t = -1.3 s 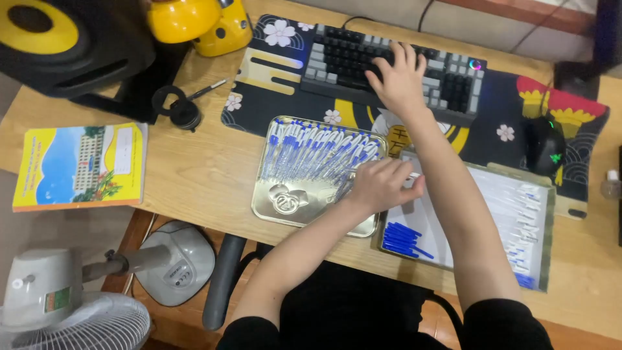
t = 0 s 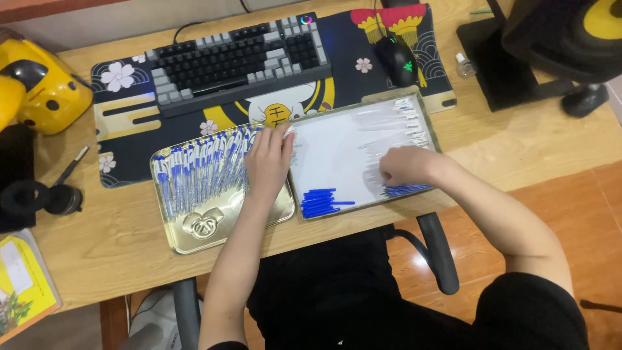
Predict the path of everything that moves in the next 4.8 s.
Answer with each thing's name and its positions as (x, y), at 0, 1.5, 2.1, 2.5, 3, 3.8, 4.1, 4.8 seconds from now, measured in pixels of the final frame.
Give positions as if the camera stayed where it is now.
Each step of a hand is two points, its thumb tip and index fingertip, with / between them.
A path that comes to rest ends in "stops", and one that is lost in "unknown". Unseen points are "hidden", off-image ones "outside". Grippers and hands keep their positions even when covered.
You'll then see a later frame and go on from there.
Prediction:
black computer mouse: (397, 60) (380, 58) (375, 64) (379, 63) (373, 77) stops
clear pen barrel with white clip: (289, 131) (288, 150) (288, 151) (288, 153) (292, 153) (292, 159) (292, 161) (271, 150)
thin blue ink refill: hidden hidden hidden hidden (389, 179) (331, 152) (316, 155) hidden
left hand: (293, 132)/(289, 127) (295, 150)/(292, 140) (294, 149)/(290, 140) (294, 150)/(289, 146) (299, 151)/(293, 146) (304, 156)/(292, 155) (307, 158)/(295, 156) (283, 145)/(273, 146)
right hand: (395, 180)/(395, 180) (365, 66)/(385, 29) (367, 76)/(369, 46) (364, 65)/(378, 32) (405, 186)/(405, 186) (340, 154)/(334, 150) (326, 156)/(320, 153) (304, 152)/(301, 148)

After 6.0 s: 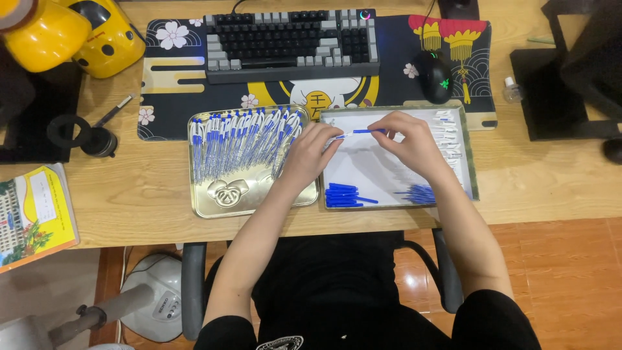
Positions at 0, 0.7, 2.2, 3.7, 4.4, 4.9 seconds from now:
clear pen barrel with white clip: (332, 138) (338, 137) (312, 124) (317, 181) stops
left hand: (339, 141)/(342, 133) (339, 141)/(344, 133) (319, 133)/(311, 114) (301, 170)/(289, 142) (303, 171)/(294, 151) (304, 173)/(288, 144)
right hand: (374, 135)/(369, 127) (360, 137)/(354, 127) (435, 79)/(452, 50) (432, 79)/(447, 53) (432, 79)/(448, 50) (425, 83)/(438, 53)

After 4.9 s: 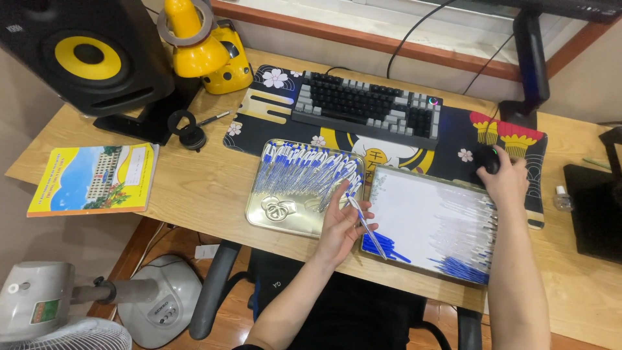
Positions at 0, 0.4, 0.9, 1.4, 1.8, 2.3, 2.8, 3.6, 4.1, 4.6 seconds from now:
black computer mouse: (488, 161) (487, 161) (487, 161) (491, 160) (496, 160) (493, 159) (499, 159) (499, 163) (508, 167) (512, 172)
clear pen barrel with white clip: (364, 224) (361, 224) (360, 224) (362, 227) (354, 226) (362, 227) (356, 216) (356, 216) (349, 217) (359, 213)
left hand: (357, 209)/(348, 182) (356, 206)/(352, 184) (354, 203)/(364, 195) (354, 202)/(357, 198) (355, 202)/(359, 189) (353, 201)/(357, 190) (348, 198)/(358, 187) (350, 200)/(358, 189) (345, 199)/(343, 178) (340, 179)/(333, 152)
right hand: (479, 168)/(495, 147) (477, 167)/(495, 146) (477, 167)/(492, 146) (485, 165)/(503, 144) (487, 169)/(510, 151) (484, 168)/(501, 147) (491, 165)/(505, 149) (491, 168)/(504, 154) (503, 157)/(533, 144) (492, 184)/(496, 174)

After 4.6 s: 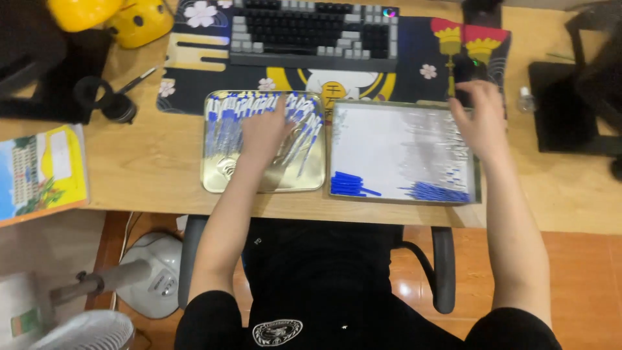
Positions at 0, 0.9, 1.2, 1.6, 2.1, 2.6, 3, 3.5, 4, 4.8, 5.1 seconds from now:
clear pen barrel with white clip: hidden (337, 108) (317, 93) (330, 109) (346, 118) (349, 119) (344, 115) (344, 114) (348, 116) (343, 114) (342, 118)
thin blue ink refill: hidden hidden hidden hidden hidden hidden hidden hidden (407, 187) (424, 98) (405, 104)
left hand: (296, 124)/(282, 95) (344, 101)/(349, 106) (326, 100)/(323, 96) (336, 115)/(336, 109) (343, 125)/(344, 116) (342, 127)/(345, 119) (344, 123)/(343, 114) (345, 123)/(342, 114) (348, 126)/(346, 116) (345, 124)/(341, 113) (346, 127)/(343, 118)
right hand: (454, 100)/(458, 88) (348, 141)/(341, 127) (345, 141)/(337, 123) (355, 136)/(346, 127) (379, 124)/(373, 116) (376, 124)/(369, 114) (397, 156)/(389, 150) (363, 129)/(359, 122) (417, 193)/(416, 190) (410, 114)/(408, 108) (389, 109)/(394, 100)

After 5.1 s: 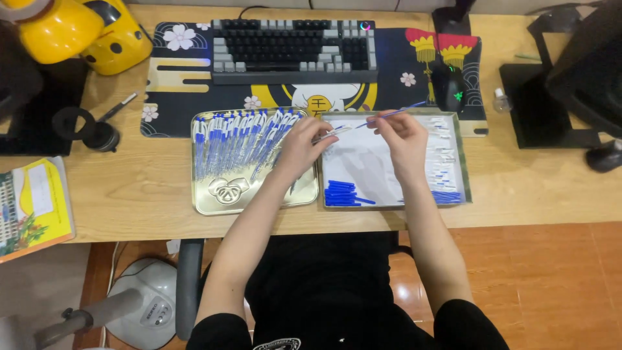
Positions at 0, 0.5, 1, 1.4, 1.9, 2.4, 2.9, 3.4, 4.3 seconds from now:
clear pen barrel with white clip: (330, 131) (331, 135) (328, 131) (329, 134) (331, 138) (334, 139) (337, 141) (341, 139) (343, 136)
thin blue ink refill: (391, 114) (370, 119) hidden hidden hidden hidden hidden hidden hidden
short blue plastic tube: hidden hidden (354, 172) (363, 159) (371, 132) (361, 138) (372, 140) (361, 138) (380, 129)
right hand: (376, 119)/(379, 111) (355, 127)/(359, 122) (357, 195)/(356, 192) (367, 162)/(364, 152) (380, 128)/(378, 118) (358, 140)/(355, 134) (360, 144)/(359, 137) (364, 141)/(352, 129) (441, 70)/(456, 56)

